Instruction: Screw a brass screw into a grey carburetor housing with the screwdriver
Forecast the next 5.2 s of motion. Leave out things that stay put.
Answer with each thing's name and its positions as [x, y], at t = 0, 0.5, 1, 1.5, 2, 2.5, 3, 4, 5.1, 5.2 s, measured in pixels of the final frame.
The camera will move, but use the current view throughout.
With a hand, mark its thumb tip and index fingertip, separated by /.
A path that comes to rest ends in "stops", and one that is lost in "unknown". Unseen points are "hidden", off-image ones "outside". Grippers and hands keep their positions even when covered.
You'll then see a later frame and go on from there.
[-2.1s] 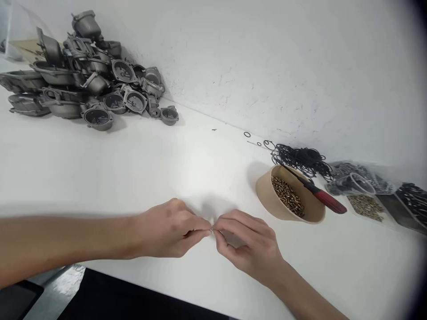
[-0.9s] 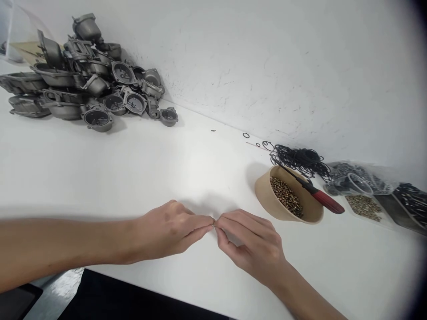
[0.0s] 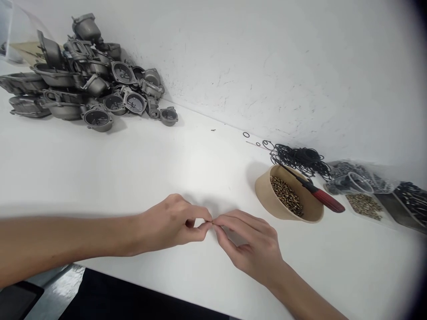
grey carburetor body with white float: hidden hidden hidden hidden [85, 150] [85, 150] [85, 150] [63, 156] [187, 175] [186, 176]
grey carburetor bowl cover: [169, 116] [169, 116] [169, 116] [169, 116] [169, 116] [169, 116] [169, 116] [169, 116] [173, 114] [183, 116]
tiny brass part: [211, 222] [213, 222] [212, 222] [211, 219] [211, 218] [212, 220] [211, 219] hidden hidden [234, 193]
left hand: [202, 222]/[205, 232] [204, 224]/[208, 231] [205, 222]/[196, 237] [206, 220]/[205, 229] [204, 221]/[188, 233] [213, 220]/[212, 235] [212, 216]/[208, 236] [85, 161]/[77, 136] [188, 205]/[198, 152] [188, 200]/[196, 148]
right hand: [220, 224]/[215, 228] [220, 224]/[215, 229] [220, 224]/[217, 228] [218, 220]/[215, 222] [217, 221]/[212, 223] [218, 220]/[215, 225] [219, 221]/[214, 224] [243, 194]/[238, 200] [166, 114]/[170, 108] [175, 118]/[179, 109]

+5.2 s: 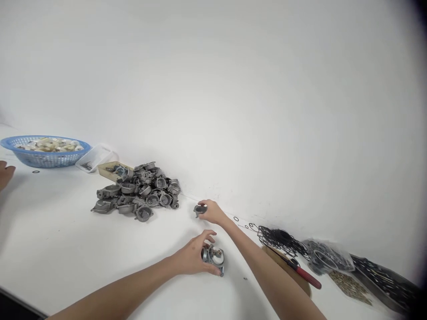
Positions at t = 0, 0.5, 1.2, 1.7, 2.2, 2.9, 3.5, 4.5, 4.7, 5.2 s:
grey carburetor body with white float: [214, 258] [213, 254] [218, 259] [230, 271] [229, 272] [229, 271] [229, 271] [229, 271] [229, 271] [231, 278]
grey carburetor bowl cover: [200, 210] [213, 239] [221, 254] [231, 267] [230, 268] [230, 267] [230, 267] [230, 267] [230, 267] [231, 275]
brass screw: hidden hidden hidden hidden hidden [265, 313] [252, 306] [245, 290] [247, 281] [246, 273]
brass screw: hidden hidden hidden hidden hidden hidden [251, 311] [222, 268] [224, 270] hidden
left hand: [220, 280]/[216, 235] [222, 274]/[210, 224] [222, 274]/[219, 237] [229, 275]/[230, 248] [227, 284]/[231, 244] [249, 315]/[261, 307] [239, 304]/[252, 314] [219, 264]/[222, 272] [221, 266]/[224, 271] [235, 298]/[240, 266]
right hand: [196, 211]/[197, 205] [222, 255]/[203, 249] [275, 255]/[266, 254] [286, 280]/[278, 286] [288, 283]/[280, 289] [266, 314]/outside [251, 313]/[250, 308] [251, 288]/[247, 297] [250, 279]/[248, 283] [252, 279]/[250, 279]

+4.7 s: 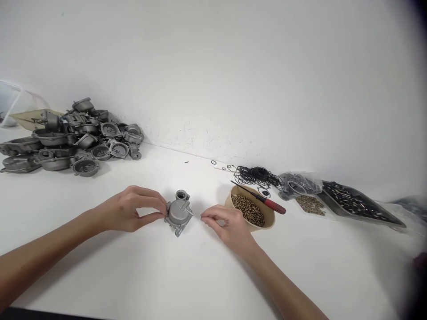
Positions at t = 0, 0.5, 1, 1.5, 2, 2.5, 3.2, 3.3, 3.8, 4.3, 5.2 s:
red and black screwdriver: [266, 201] [266, 201] [266, 201] [265, 201] [270, 157] [211, 188] [210, 185] stops
brass screw: [201, 219] [195, 214] [190, 222] stops
left hand: [162, 213]/[167, 216] [180, 237]/[190, 208] [182, 235]/[189, 208] [180, 233]/[189, 210] [178, 237]/[186, 203] stops
right hand: [204, 217]/[201, 221] [202, 218]/[197, 219] [197, 223]/[190, 225] [267, 204]/[272, 205] [284, 157]/[281, 150] [237, 188]/[222, 197] [229, 185]/[217, 192] [230, 187]/[218, 194] [232, 187]/[222, 191] [226, 188]/[216, 194] [225, 185]/[216, 191]

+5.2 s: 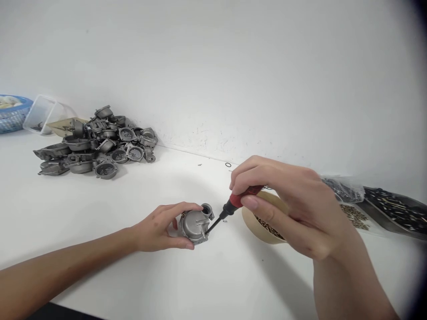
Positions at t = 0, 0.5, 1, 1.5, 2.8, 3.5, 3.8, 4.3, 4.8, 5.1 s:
red and black screwdriver: [236, 201] [236, 198] [232, 199] [225, 200] [227, 196] [232, 200] [237, 201] [234, 197] stops
left hand: [193, 247]/[202, 209] [192, 247]/[201, 209] [190, 257]/[204, 213] [192, 253]/[202, 214] [190, 248]/[202, 209] [183, 241]/[202, 213] [183, 239]/[203, 211] [183, 240]/[202, 210] [184, 242]/[201, 211] [186, 243]/[201, 212]
right hand: [250, 196]/[238, 202] [249, 194]/[237, 198] [242, 206]/[213, 176] [228, 208]/[216, 182] [223, 203]/[218, 175] [227, 212]/[217, 184] [226, 217]/[218, 186] [230, 202]/[215, 182] [231, 200]/[211, 172] [227, 199]/[213, 174]

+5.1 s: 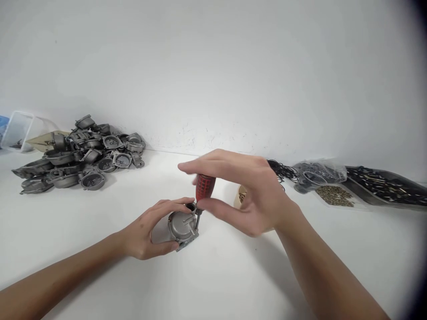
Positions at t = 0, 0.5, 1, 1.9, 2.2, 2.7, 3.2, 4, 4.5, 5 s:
red and black screwdriver: [204, 191] [202, 193] [201, 196] [202, 194] [202, 193] [205, 189] [191, 202] [186, 208] [188, 226] [182, 222]
left hand: [177, 244]/[189, 211] [178, 245]/[190, 211] [177, 244]/[190, 211] [179, 247]/[189, 210] [180, 248]/[190, 209] [180, 255]/[187, 211] [180, 253]/[187, 216] [179, 248]/[184, 214] [183, 252]/[188, 220] [182, 248]/[186, 216]
right hand: [201, 196]/[181, 173] [197, 204]/[181, 180] [199, 208]/[178, 185] [202, 201]/[183, 175] [199, 210]/[188, 178] [204, 203]/[194, 169] [190, 221]/[179, 178] [188, 225]/[171, 188] [188, 238]/[166, 223] [177, 240]/[160, 222]

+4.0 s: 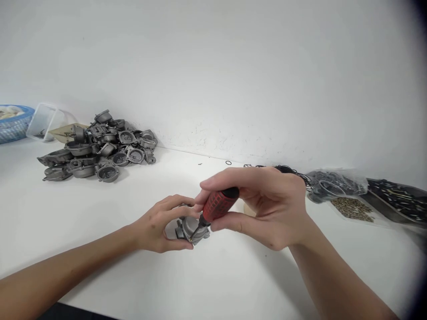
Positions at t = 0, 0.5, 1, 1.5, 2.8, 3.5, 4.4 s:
red and black screwdriver: [215, 207] [219, 226] [213, 221] [203, 210] [208, 210] [204, 206] [208, 213]
right hand: [213, 224]/[204, 187] [214, 238]/[202, 220] [205, 239]/[196, 219] [204, 215]/[183, 193] [208, 218]/[183, 194] [205, 213]/[182, 185] [204, 222]/[188, 195]

